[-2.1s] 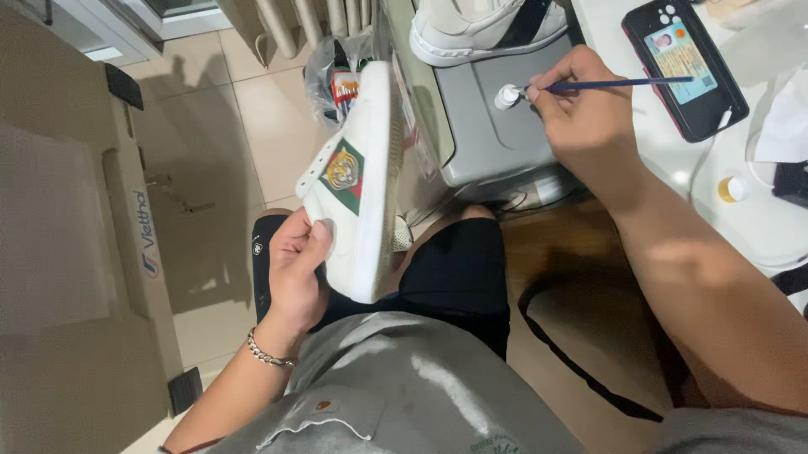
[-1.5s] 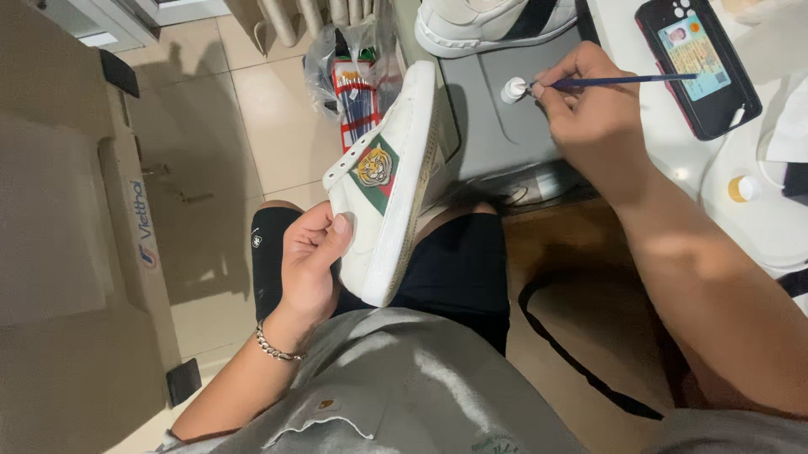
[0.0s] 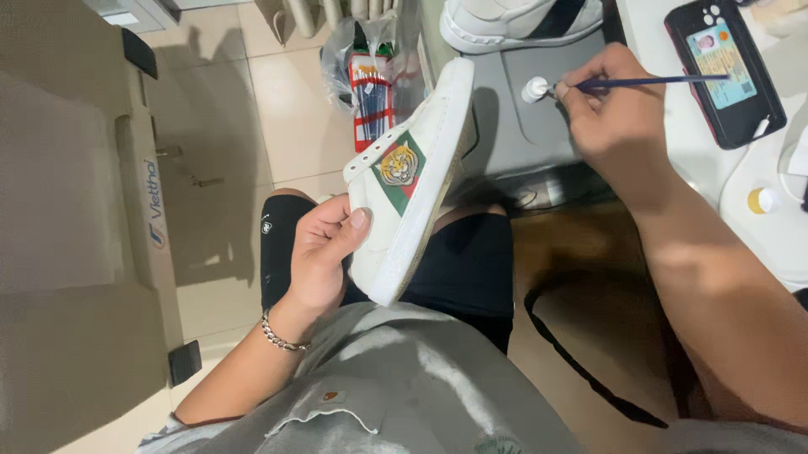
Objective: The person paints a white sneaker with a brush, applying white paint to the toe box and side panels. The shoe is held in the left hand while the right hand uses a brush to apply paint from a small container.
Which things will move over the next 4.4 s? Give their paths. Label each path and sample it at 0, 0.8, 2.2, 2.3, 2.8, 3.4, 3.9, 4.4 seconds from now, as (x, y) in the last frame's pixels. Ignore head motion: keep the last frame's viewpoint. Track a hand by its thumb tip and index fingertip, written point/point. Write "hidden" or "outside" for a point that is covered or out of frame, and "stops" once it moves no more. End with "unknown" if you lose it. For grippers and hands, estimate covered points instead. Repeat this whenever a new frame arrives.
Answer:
white sneaker with tiger patch: (409, 178) (389, 168) (397, 178) (399, 181) stops
blue-handled paintbrush: (634, 82) (587, 166) (588, 224) (591, 218) (598, 223) (585, 261) (582, 277) (589, 251)
left hand: (362, 214)/(376, 226) (349, 213)/(358, 236) (355, 221)/(371, 231) (356, 219)/(370, 233) (356, 221)/(365, 240) (351, 221)/(365, 237) (349, 220)/(357, 248) (352, 227)/(353, 255)
right hand: (563, 87)/(571, 84) (534, 161)/(582, 159) (500, 207)/(539, 224) (513, 194)/(554, 213) (515, 198)/(547, 217) (484, 249)/(516, 260) (479, 265)/(511, 271) (491, 224)/(525, 248)

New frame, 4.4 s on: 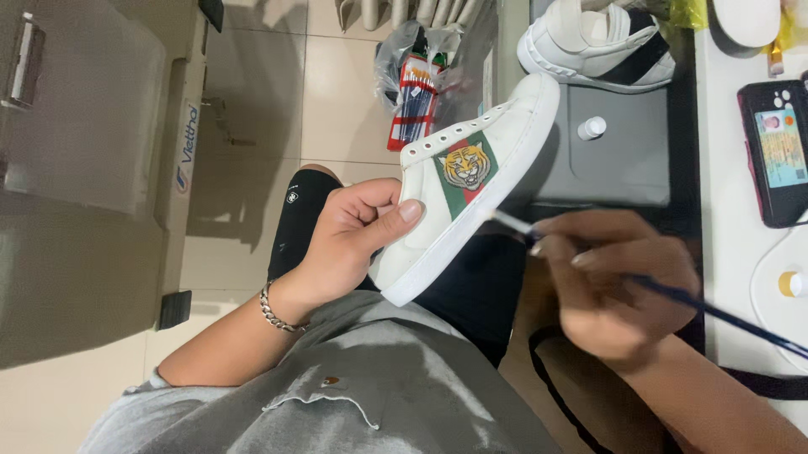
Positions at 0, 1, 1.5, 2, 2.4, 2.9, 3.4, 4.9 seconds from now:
white sneaker with tiger patch: (466, 180) (468, 182) (468, 177) (469, 174) (471, 170) (424, 150) (427, 145) (429, 160)
blue-handled paintbrush: (646, 282) (652, 287) (635, 293) (643, 284) (659, 260) (738, 130) (723, 129) (711, 130)
left hand: (414, 207)/(404, 235) (421, 219)/(397, 244) (423, 226)/(374, 248) (423, 225)/(371, 245) (420, 223)/(370, 243) (396, 201)/(410, 180) (385, 178)/(406, 153) (394, 175)/(413, 158)
right hand: (550, 237)/(581, 265) (558, 246)/(605, 268) (546, 250)/(583, 272) (564, 238)/(604, 259) (592, 217)/(644, 246) (666, 122)/(686, 121) (638, 124)/(644, 126) (641, 124)/(641, 124)

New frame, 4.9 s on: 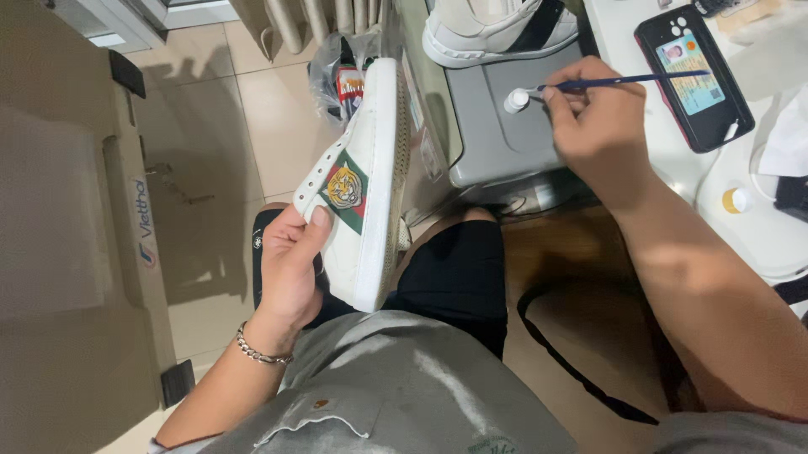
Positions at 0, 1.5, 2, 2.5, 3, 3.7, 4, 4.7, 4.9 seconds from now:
white sneaker with tiger patch: (356, 185) (362, 214) (363, 212) (364, 213) (367, 213) (369, 213) (371, 214) (371, 216) (378, 218)
blue-handled paintbrush: (614, 81) (574, 261) (574, 264) (577, 262) (585, 265) (580, 264) (583, 250) (588, 239) (586, 262)
left hand: (324, 211)/(341, 187) (360, 264)/(320, 314) (362, 261)/(307, 315) (360, 264)/(312, 318) (363, 265)/(309, 318) (365, 267)/(315, 314) (367, 268)/(310, 319) (366, 268)/(314, 318) (367, 259)/(329, 308)
right hand: (550, 92)/(550, 91) (507, 240)/(551, 244) (504, 240)/(550, 243) (508, 234)/(553, 248) (504, 235)/(534, 271) (510, 234)/(551, 246) (515, 221)/(555, 233) (514, 208)/(555, 223) (496, 237)/(530, 259)

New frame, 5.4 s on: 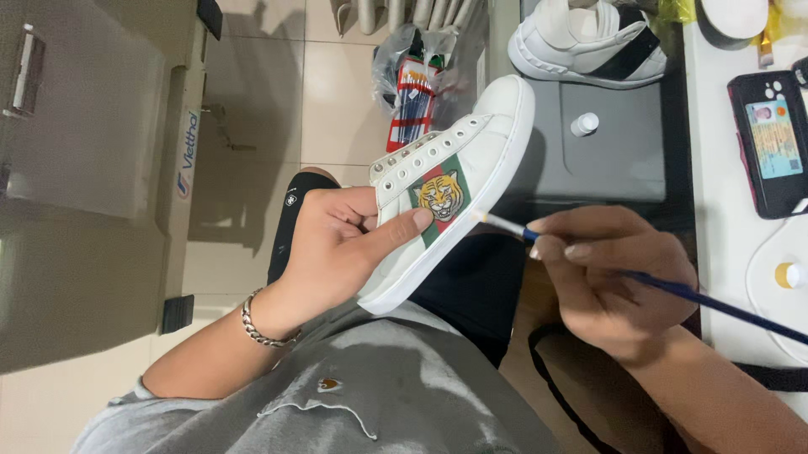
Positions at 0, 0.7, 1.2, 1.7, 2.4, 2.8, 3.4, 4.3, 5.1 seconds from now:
blue-handled paintbrush: (641, 277) (660, 263) (637, 298) (650, 279) (646, 297) (639, 307) (655, 280) (657, 261) (662, 254)
left hand: (424, 217)/(383, 250) (417, 213)/(421, 217) (414, 213)/(423, 201) (416, 216)/(414, 224) (415, 217)/(415, 220) (415, 219)/(407, 234) (416, 225)/(356, 253) (416, 230)/(374, 260) (417, 235)/(383, 261)
right hand: (541, 247)/(582, 256) (572, 212)/(603, 244) (533, 263)/(556, 273) (550, 231)/(578, 258) (546, 261)/(578, 271) (539, 267)/(558, 279) (561, 237)/(583, 258) (575, 212)/(608, 238) (593, 209)/(631, 234)

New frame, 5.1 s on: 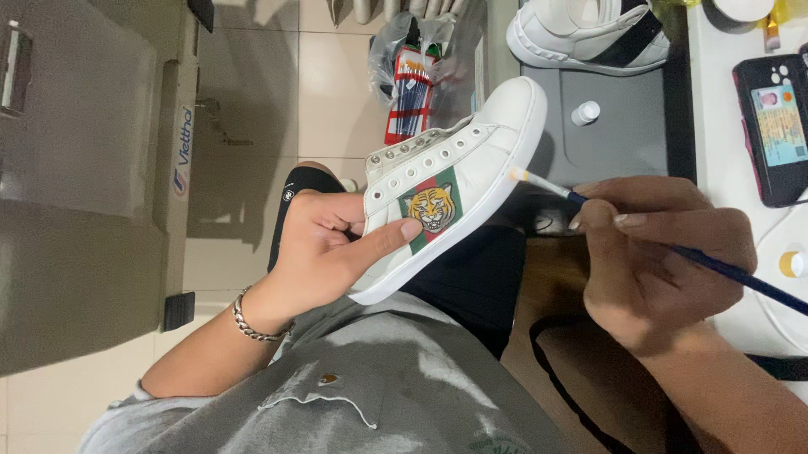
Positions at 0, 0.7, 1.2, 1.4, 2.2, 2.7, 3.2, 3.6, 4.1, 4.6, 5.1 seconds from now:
white sneaker with tiger patch: (444, 188) (441, 185) (439, 184) (439, 186) (430, 193) (414, 180) (407, 162) (413, 153) (424, 167) stops
blue-handled paintbrush: (665, 246) (660, 251) (659, 259) (663, 244) (675, 229) (717, 153) (737, 107) (727, 110) (709, 111) (706, 116) (718, 135)
left hand: (415, 229)/(380, 256) (411, 233)/(344, 263) (412, 232)/(346, 265) (412, 236)/(347, 267) (402, 228)/(366, 258) (392, 195)/(398, 195) (389, 179)/(393, 175) (385, 159)/(393, 149) (395, 167)/(408, 163) (393, 171)/(406, 171) (388, 178)/(395, 184)
right hand: (594, 200)/(634, 226) (580, 208)/(628, 225) (576, 216)/(618, 233) (587, 200)/(619, 220) (585, 185)/(615, 210) (667, 109)/(669, 198) (650, 101)/(663, 97) (636, 107)/(639, 105) (630, 113)/(632, 107) (630, 115)/(632, 115) (667, 109)/(721, 121)

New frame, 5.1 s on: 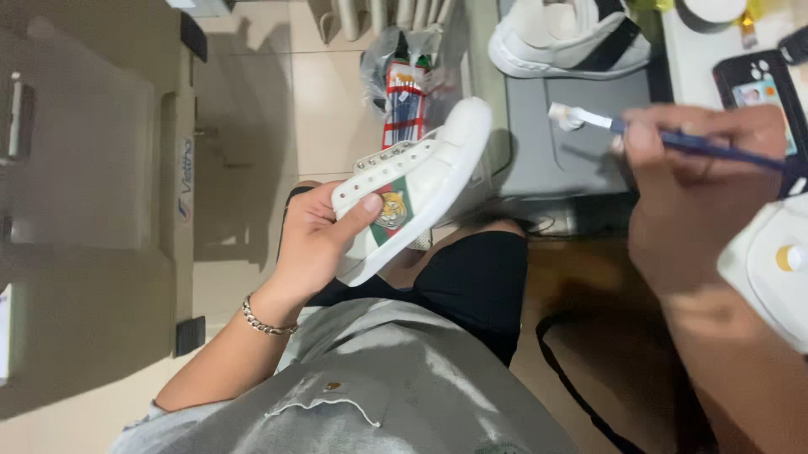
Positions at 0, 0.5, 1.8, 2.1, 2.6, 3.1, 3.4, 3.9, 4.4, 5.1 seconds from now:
white sneaker with tiger patch: (408, 193) (416, 209) (413, 214) (414, 213) (416, 217) stops
blue-handled paintbrush: (688, 143) (626, 231) (651, 223) (621, 285) (623, 288) (635, 282) (630, 284) (647, 254) (636, 271) (635, 270)
left hand: (375, 201)/(384, 205) (385, 219)/(391, 221) (375, 224)/(374, 237) (376, 220)/(381, 225) (378, 222)/(388, 226) (377, 227)/(382, 237) (375, 224)/(380, 237) (375, 227)/(381, 232) (377, 230)/(380, 241) (376, 230)/(379, 242)
right hand: (637, 119)/(689, 128) (542, 213)/(584, 225) (587, 201)/(634, 220) (523, 262)/(558, 273) (530, 264)/(553, 275) (531, 250)/(569, 267) (535, 264)/(564, 274) (566, 227)/(601, 248) (544, 248)/(584, 262) (541, 236)/(576, 260)

